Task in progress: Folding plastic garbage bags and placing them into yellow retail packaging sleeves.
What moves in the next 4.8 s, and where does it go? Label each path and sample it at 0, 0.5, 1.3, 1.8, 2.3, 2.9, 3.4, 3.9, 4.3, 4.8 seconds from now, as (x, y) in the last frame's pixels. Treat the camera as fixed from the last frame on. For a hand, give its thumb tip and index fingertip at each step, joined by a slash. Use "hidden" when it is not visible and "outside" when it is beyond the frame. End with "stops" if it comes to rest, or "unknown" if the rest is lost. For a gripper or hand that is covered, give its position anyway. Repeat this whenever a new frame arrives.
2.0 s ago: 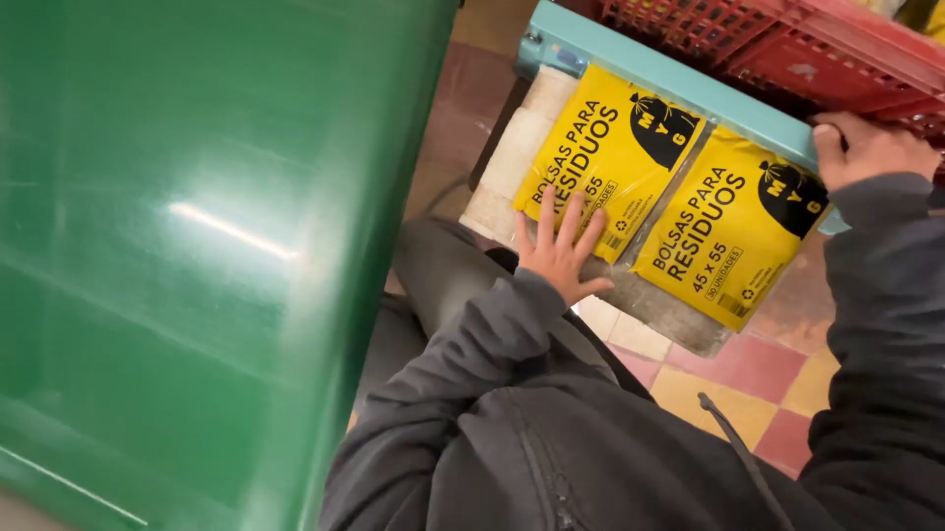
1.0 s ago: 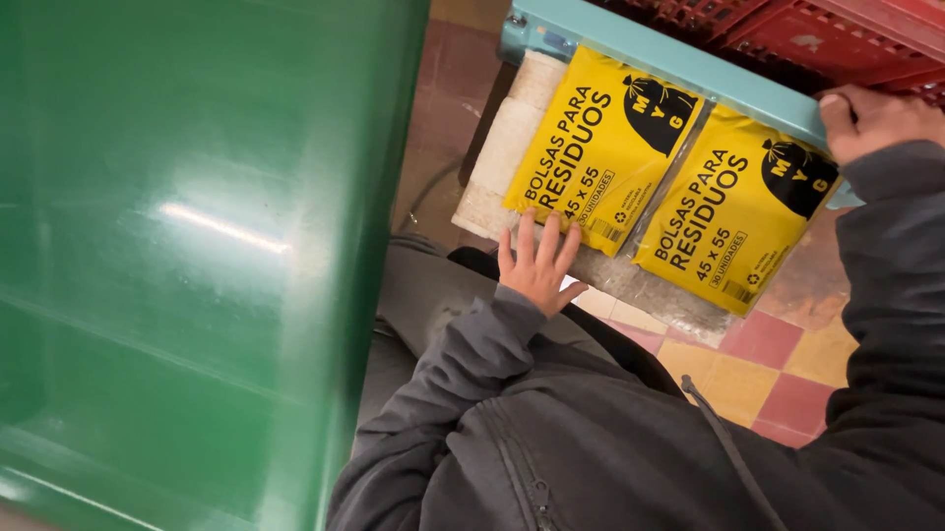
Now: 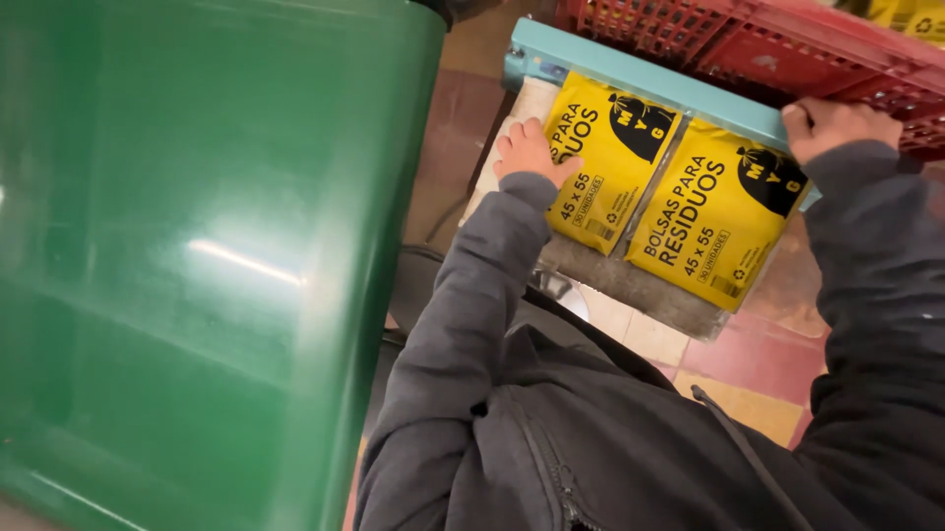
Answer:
filled yellow garbage bag pack: (608, 161) (617, 176) (601, 225) hidden hidden hidden hidden hidden hidden hidden
filled yellow garbage bag pack: (716, 215) (724, 236) (613, 229) hidden hidden hidden hidden hidden hidden hidden
teal heat sealer arm: (691, 94) (739, 103) stops
stack of black garbage bags: hidden hidden hidden (79, 198) (322, 220) (220, 336) (227, 267) (135, 289) (200, 271) (238, 243)
left hand: (579, 164)/(537, 128) (585, 182)/(553, 153) (587, 226)/(571, 198) (561, 258)/(528, 184) (416, 298)/(383, 273) (235, 375)/(226, 375) (229, 310)/(226, 310) (213, 309)/(216, 315) (226, 306)/(222, 307) (287, 231)/(256, 222)
right hand: (802, 118)/(807, 122) (777, 215)/(795, 193) (637, 233)/(654, 203) unknown

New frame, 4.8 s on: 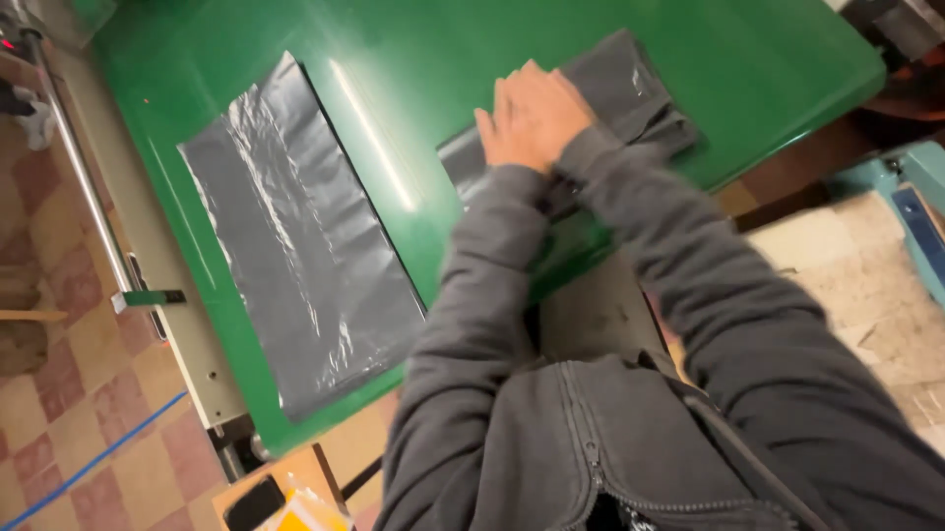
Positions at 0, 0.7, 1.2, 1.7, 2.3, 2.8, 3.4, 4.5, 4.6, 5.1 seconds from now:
stack of black garbage bags: (576, 130) (572, 189) (591, 175) (469, 197) stops
stack of black garbage bags: (300, 239) (300, 239) (300, 239) (362, 222) (379, 211) (397, 226) (383, 234) (420, 217) (418, 233) (449, 238)
left hand: (540, 131)/(521, 103) (551, 256)/(548, 256) (551, 156)/(528, 163) (422, 319)/(370, 271) (347, 379)/(326, 355) (280, 394)/(278, 374) (294, 398)/(288, 379) (303, 270)/(299, 281) (306, 270)/(301, 282) (356, 257)/(336, 238)
right hand: (527, 126)/(520, 89) (580, 264)/(562, 241) (649, 190)/(679, 173) (454, 296)/(441, 229) (463, 285)/(444, 282) (459, 314)/(453, 308) (458, 284)/(435, 265) unknown

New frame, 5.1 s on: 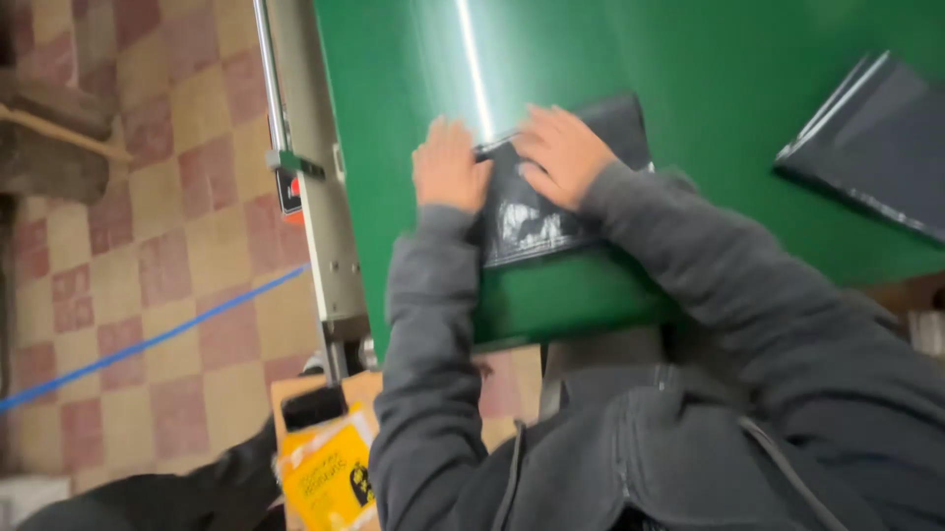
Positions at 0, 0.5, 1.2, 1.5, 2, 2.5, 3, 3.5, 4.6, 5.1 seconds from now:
stack of black garbage bags: (564, 180) (486, 207) (575, 166) (708, 182) (673, 212) (648, 234) (628, 250) (615, 222) (527, 255) (552, 232)
yellow printed packaging sleeve: (331, 475) (331, 475) (331, 475) (331, 475) (255, 375) (247, 408) (421, 180) (474, 159) (473, 151) (487, 150)
left hand: (481, 166)/(467, 134) (463, 306)/(444, 279) (517, 156)/(490, 159) (673, 149)/(661, 121) (311, 366)/(292, 366) (237, 395)/(243, 393) (479, 199)/(468, 195) (526, 187)/(515, 178) (524, 185)/(523, 174) (491, 231)/(491, 222)
right hand: (525, 174)/(519, 145) (495, 258)/(479, 204) (620, 198)/(604, 187) (675, 155)/(720, 117) unknown

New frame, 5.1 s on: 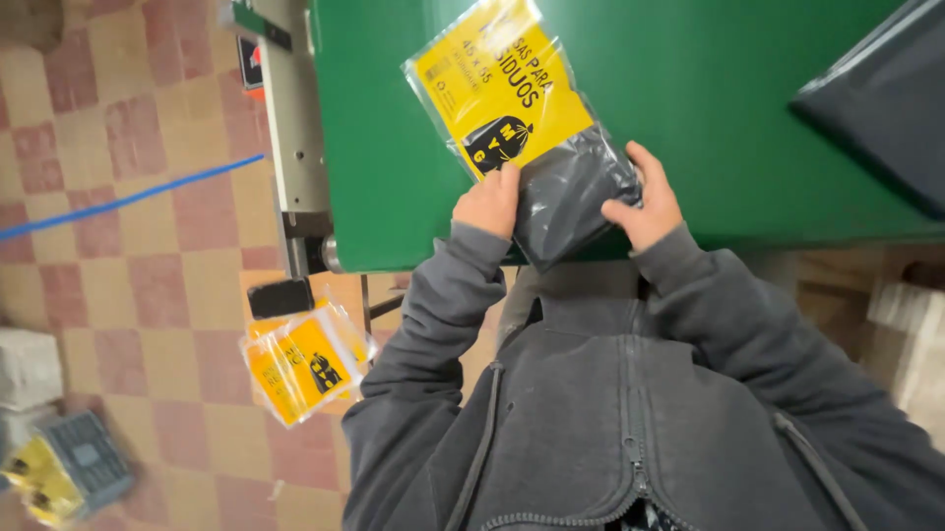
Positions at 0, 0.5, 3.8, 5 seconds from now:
stack of black garbage bags: hidden hidden (761, 126) (583, 179)
stack of black garbage bags: (569, 189) (591, 144) hidden hidden
yellow printed packaging sleeve: (499, 96) (464, 140) (431, 61) (431, 61)
yellow printed packaging sleeve: (303, 364) (303, 364) (571, 73) (550, 46)
left hand: (506, 186)/(505, 176) (564, 176)/(560, 150) (599, 159)/(597, 131) (601, 105)/(611, 91)
right hand: (607, 204)/(630, 142) (608, 117)/(607, 92) (793, 162)/(863, 121) (598, 183)/(623, 143)

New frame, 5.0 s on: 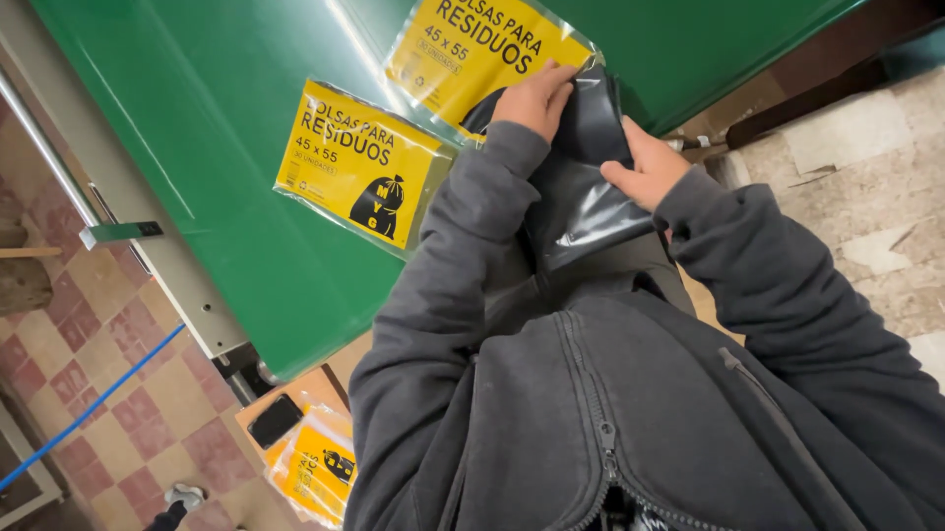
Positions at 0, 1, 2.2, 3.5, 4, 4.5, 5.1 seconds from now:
stack of black garbage bags: (583, 170) (643, 171) (595, 154) (835, 157) (898, 332) (928, 262) hidden
yellow printed packaging sleeve: (484, 52) (521, 50) (487, 7) (851, 242) outside outside (878, 219)
left hand: (567, 86)/(569, 66) (552, 91)/(543, 81) (606, 23)/(602, 13) (681, 136)/(721, 115) (788, 244)/(853, 204) (902, 171)/(914, 170) (895, 101)/(879, 94)
right hand: (604, 167)/(608, 114) (679, 179)/(680, 121) (603, 121)/(595, 61) (824, 215)/(884, 173) (913, 384)/outside outside outside

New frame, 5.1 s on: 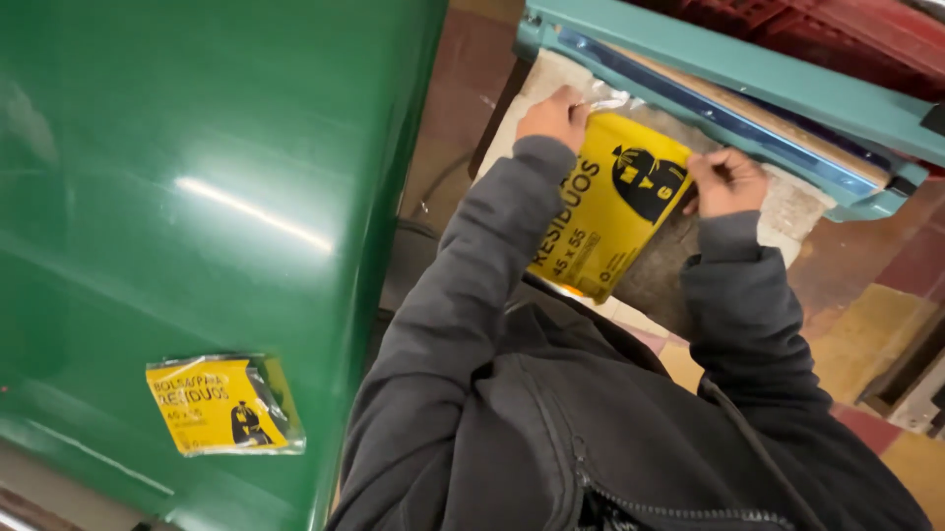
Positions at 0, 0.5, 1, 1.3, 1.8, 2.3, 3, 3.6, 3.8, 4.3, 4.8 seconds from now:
teal heat sealer arm: (768, 77) (768, 77) (768, 77) (768, 77) (768, 77) (768, 77) (768, 77) (768, 77) (768, 77) (813, 58) (746, 57)
yellow printed packaging sleeve: (224, 404) (224, 404) (224, 404) (245, 363) (298, 345) (700, 298) (759, 187) (767, 184) (805, 187) (798, 199) (778, 204)
yellow printed packaging sleeve: (613, 204) (629, 163) (619, 169) (619, 169) (619, 169) (619, 169) (627, 117) (638, 119) (643, 118) (633, 128) (615, 132)
left hand: (589, 101)/(579, 100) (607, 58)/(584, 53) (367, 252)/(366, 238) (255, 312)/(260, 295) (289, 336)/(277, 339) (635, 193)/(624, 196) (700, 120)/(697, 41) (728, 144)/(735, 64) (756, 189)/(782, 106) (753, 192)/(789, 120) (721, 176)/(735, 108)
right hand: (696, 156)/(698, 166) (718, 125)/(723, 119) unknown

